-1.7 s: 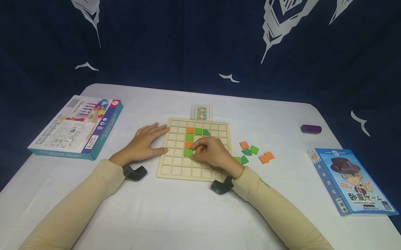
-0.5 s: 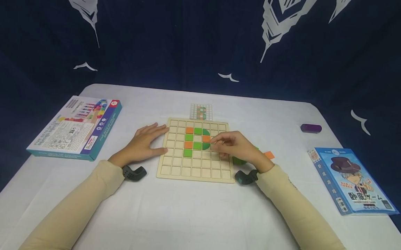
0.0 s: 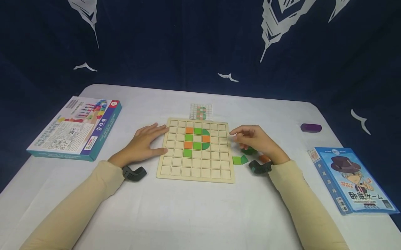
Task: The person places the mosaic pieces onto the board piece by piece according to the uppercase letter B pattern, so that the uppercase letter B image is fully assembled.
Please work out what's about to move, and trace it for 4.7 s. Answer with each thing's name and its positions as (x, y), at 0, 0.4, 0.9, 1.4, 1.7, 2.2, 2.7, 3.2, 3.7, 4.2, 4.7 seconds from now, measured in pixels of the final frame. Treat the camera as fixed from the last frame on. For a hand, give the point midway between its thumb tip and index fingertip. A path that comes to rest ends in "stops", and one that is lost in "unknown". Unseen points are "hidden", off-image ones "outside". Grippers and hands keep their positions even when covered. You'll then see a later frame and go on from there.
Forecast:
orange square tile: (244, 145) (244, 145) (244, 145) (244, 144) (242, 144) (242, 139) (242, 139) (238, 137) (222, 140) (206, 147) (198, 149)
right hand: (237, 137) (250, 134) (251, 138) (251, 144) (250, 144) (248, 140) (250, 141) (246, 139) (230, 142) (214, 149) (205, 151)

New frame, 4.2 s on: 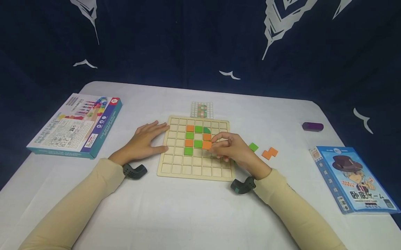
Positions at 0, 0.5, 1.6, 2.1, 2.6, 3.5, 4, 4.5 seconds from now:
orange square tile: (207, 145) (199, 147) (198, 152) stops
right hand: (215, 147) (206, 150) (205, 154) (206, 153) (226, 146) (263, 147) (271, 154) (272, 155)

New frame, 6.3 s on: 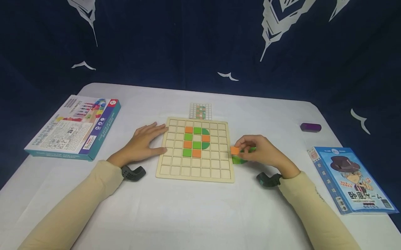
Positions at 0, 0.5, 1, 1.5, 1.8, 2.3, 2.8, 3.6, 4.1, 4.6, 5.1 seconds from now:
orange square tile: (235, 151) (223, 151) (206, 153) (194, 158) (191, 160) (186, 161) stops
right hand: (243, 154) (229, 154) (213, 155) (201, 159) (196, 160) (193, 163) (192, 162) (211, 156) (230, 152) (244, 151) (245, 153)

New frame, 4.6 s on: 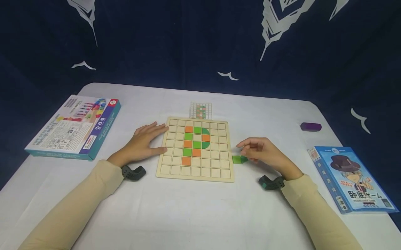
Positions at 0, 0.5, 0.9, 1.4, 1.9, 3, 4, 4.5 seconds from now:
light green square tile: (237, 160) (237, 160) (237, 160) (237, 159) (237, 157) (217, 156) (193, 167) (186, 170)
right hand: (244, 151) (245, 152) (244, 157) (244, 161) (244, 160) (225, 159) (200, 168) (195, 172)

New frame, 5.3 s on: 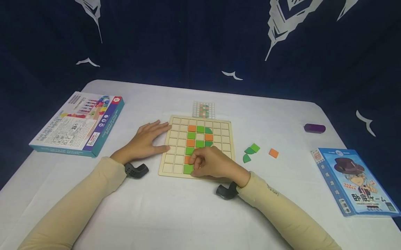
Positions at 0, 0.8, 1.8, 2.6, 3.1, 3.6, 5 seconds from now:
orange square tile: (274, 153) (274, 153) (274, 153) (274, 153) (274, 153) (269, 149) (246, 142)
right hand: (197, 171) (213, 161) (261, 139) (280, 150) (278, 152) (276, 151) (252, 145)

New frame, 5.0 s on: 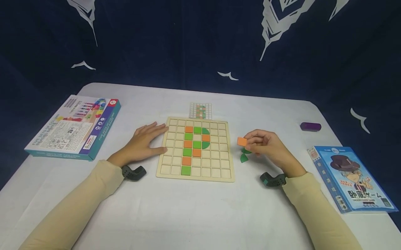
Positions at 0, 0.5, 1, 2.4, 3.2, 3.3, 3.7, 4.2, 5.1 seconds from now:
orange square tile: (242, 142) (225, 151) (211, 156) (196, 171) stops
right hand: (249, 144) (234, 152) (219, 157) (204, 173) (212, 165) (215, 164) (235, 156) (247, 157) (250, 159)

